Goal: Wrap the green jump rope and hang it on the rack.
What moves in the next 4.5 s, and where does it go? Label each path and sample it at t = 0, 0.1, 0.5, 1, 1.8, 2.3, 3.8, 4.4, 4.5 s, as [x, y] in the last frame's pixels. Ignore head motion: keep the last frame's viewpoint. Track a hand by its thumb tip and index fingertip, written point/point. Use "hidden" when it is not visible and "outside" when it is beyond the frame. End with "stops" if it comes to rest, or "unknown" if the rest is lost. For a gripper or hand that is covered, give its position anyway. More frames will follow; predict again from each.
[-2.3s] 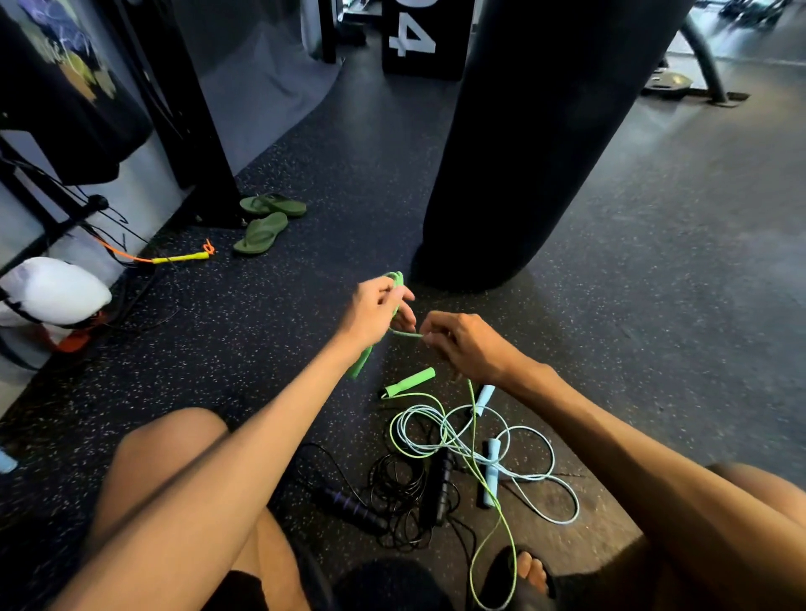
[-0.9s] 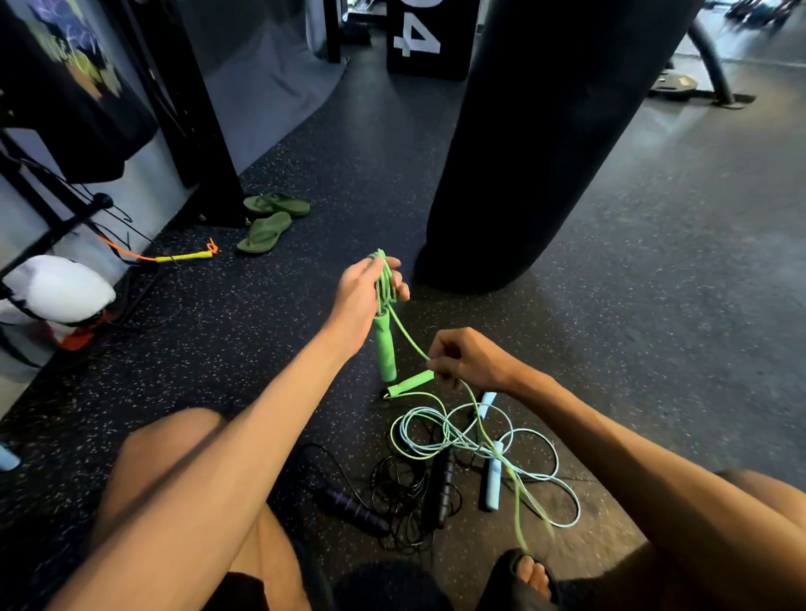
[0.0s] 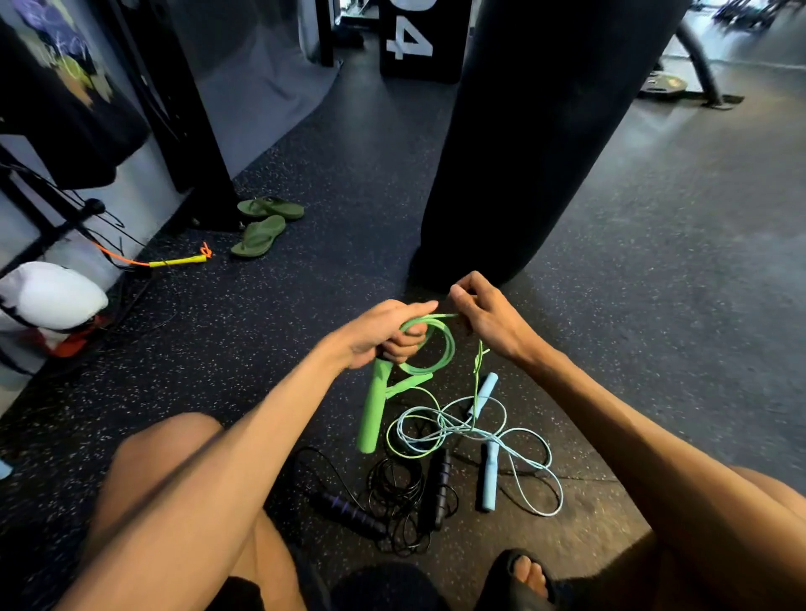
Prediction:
green jump rope: [409, 353] [409, 349] [389, 298] [392, 313] [410, 348] [388, 338] [409, 356] [421, 335] [419, 322]
left hand: [437, 304]/[409, 327] [427, 290]/[399, 314] [360, 241]/[363, 261] [401, 279]/[410, 295] [428, 312]/[410, 328] [412, 307]/[395, 321] [427, 309]/[407, 327] [419, 281]/[424, 301] [406, 273]/[416, 284]
right hand: [450, 287]/[454, 299] [455, 285]/[458, 299] [439, 341]/[451, 342] [426, 334]/[429, 352] [437, 323]/[454, 328] [486, 329]/[487, 330] [444, 352]/[446, 339] [441, 346]/[454, 351] [438, 361]/[451, 360]

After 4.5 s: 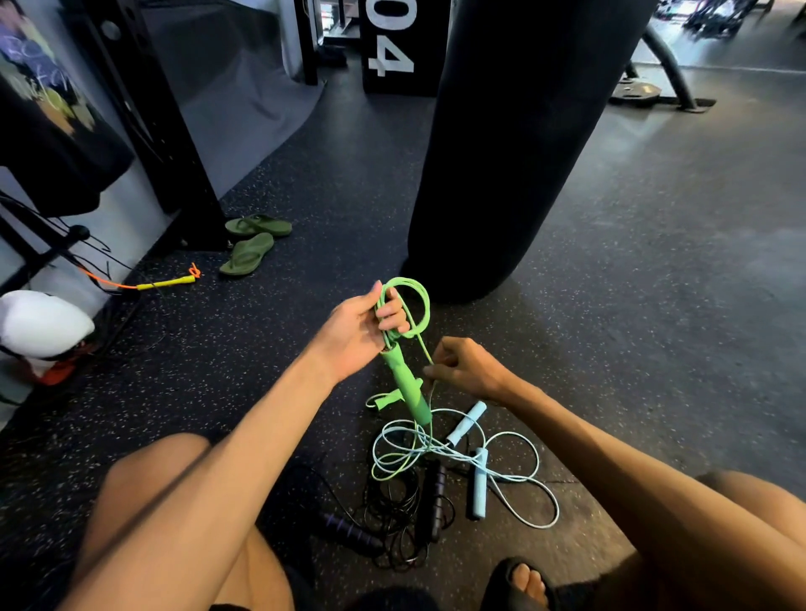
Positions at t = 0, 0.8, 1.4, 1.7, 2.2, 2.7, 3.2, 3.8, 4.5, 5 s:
green jump rope: [403, 334] [400, 343] [371, 378] [372, 362] [380, 311] [375, 310] [388, 312] [384, 357] [406, 317] [361, 291]
left hand: [387, 286]/[397, 297] [411, 337]/[399, 347] [393, 336]/[365, 370] [390, 317]/[358, 352] [351, 269]/[362, 274] [376, 288]/[388, 295] [406, 305]/[404, 315] [405, 316]/[376, 336] [382, 277]/[395, 286] [367, 279]/[376, 293]
right hand: [424, 371]/[437, 370] [413, 348]/[411, 380] [479, 328]/[485, 343] [519, 301]/[516, 326] [455, 345]/[466, 357] [415, 371]/[420, 374] [414, 365]/[410, 383] [460, 306]/[475, 322] [443, 337]/[449, 352] [419, 383]/[427, 382]

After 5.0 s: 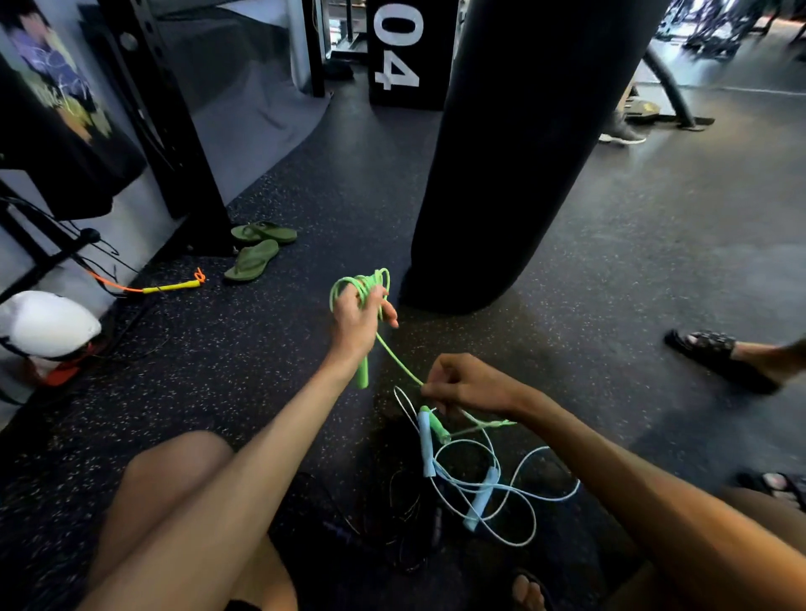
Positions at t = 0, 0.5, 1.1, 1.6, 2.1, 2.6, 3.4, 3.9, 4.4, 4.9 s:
green jump rope: [368, 297] [421, 365] [414, 335] [379, 315] [397, 328] [422, 358] [361, 298] [415, 382] [401, 323] [378, 302]
left hand: [374, 286]/[382, 299] [433, 328]/[422, 360] [397, 287]/[401, 313] [363, 286]/[373, 290] [412, 331]/[407, 341] [423, 308]/[409, 338] [373, 292]/[376, 301] [432, 334]/[414, 369] [376, 278]/[382, 304] [389, 294]/[391, 304]
right hand: [423, 389]/[431, 388] [452, 316]/[456, 328] [432, 349]/[438, 368] [436, 403]/[438, 404] [421, 350]/[416, 368] [444, 321]/[457, 332] [425, 406]/[428, 407] [439, 341]/[439, 354] [435, 363]/[440, 363] [413, 378]/[408, 371]

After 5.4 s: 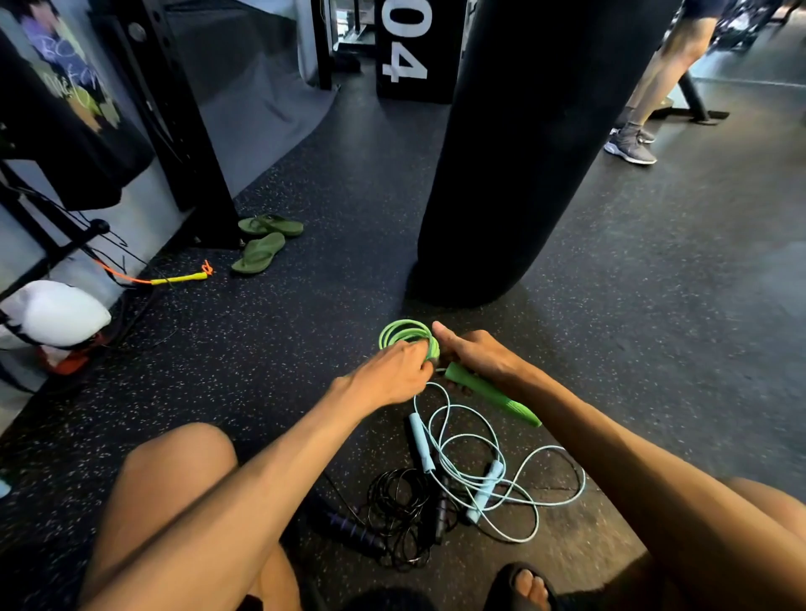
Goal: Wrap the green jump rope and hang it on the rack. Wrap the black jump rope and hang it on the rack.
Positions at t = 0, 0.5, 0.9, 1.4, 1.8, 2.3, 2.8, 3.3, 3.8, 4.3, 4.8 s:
green jump rope: [413, 340] [404, 349] [327, 338] [242, 327] [153, 378] [36, 441] outside outside outside stops
left hand: [429, 356]/[422, 360] [412, 367]/[405, 376] [333, 347]/[334, 355] [234, 326]/[228, 312] [117, 371]/[135, 374] outside outside outside [72, 476]/[82, 466] [288, 422]/[291, 421] [340, 528]/[346, 498]
right hand: [431, 327]/[438, 369] [411, 348]/[415, 367] [337, 339]/[341, 352] [250, 323]/[257, 330] [160, 363]/[168, 367] [40, 420]/[43, 420] outside outside [118, 433]/[108, 435] [320, 412]/[317, 411] [362, 530]/[365, 500]

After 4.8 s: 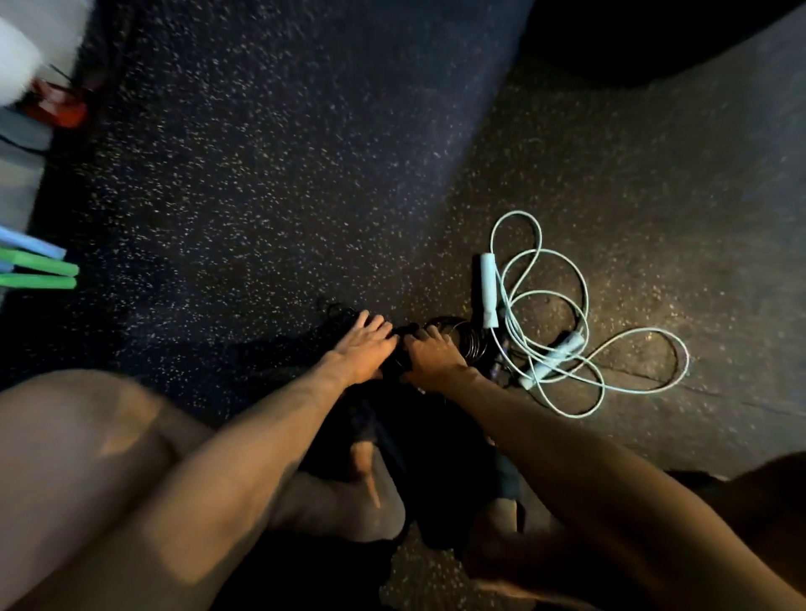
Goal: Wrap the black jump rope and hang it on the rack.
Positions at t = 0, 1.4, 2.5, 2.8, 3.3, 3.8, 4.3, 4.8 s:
black jump rope: [456, 345] [474, 423] [587, 375] [555, 422] [613, 415] [634, 356] [594, 340] [581, 372]
left hand: [380, 365]/[390, 334] [612, 253]/[585, 269] [645, 227]/[701, 215] [645, 157]/[608, 245] [716, 192]/[633, 292] [572, 10]/outside [561, 88]/[587, 122] [685, 169]/[685, 253]
right hand: [402, 375]/[409, 342] [627, 270]/[729, 189] [757, 166]/[732, 234] [648, 294]/[648, 313] outside [604, 322]/[628, 334] [651, 255]/[640, 275] [795, 141]/[783, 198]

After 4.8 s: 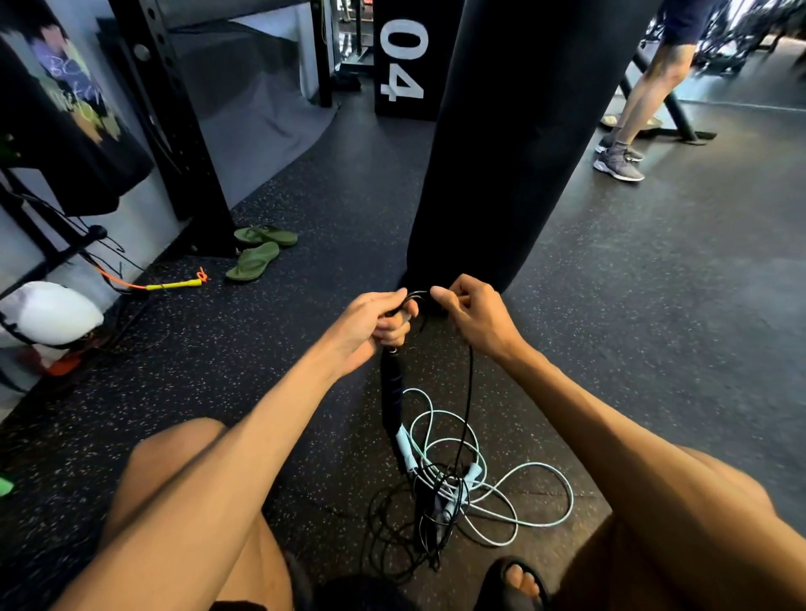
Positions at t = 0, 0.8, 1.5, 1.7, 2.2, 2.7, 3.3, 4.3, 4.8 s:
black jump rope: [409, 372] [381, 357] [402, 348] [402, 342] [374, 338] [403, 353] [404, 354] [382, 328] [391, 332]
left hand: [408, 294]/[417, 315] [358, 274]/[373, 283] [404, 287]/[396, 314] [377, 265]/[384, 286] [354, 267]/[371, 274] [395, 304]/[394, 331] [400, 284]/[384, 307] [308, 250]/[305, 268] [253, 250]/[254, 267]
right hand: [435, 288]/[449, 306] [402, 363]/[403, 370] [426, 288]/[427, 308] [423, 309]/[423, 337] [400, 363]/[410, 367] [417, 304]/[421, 319] [418, 302]/[415, 334] [478, 385]/[473, 384] [532, 385]/[535, 379]

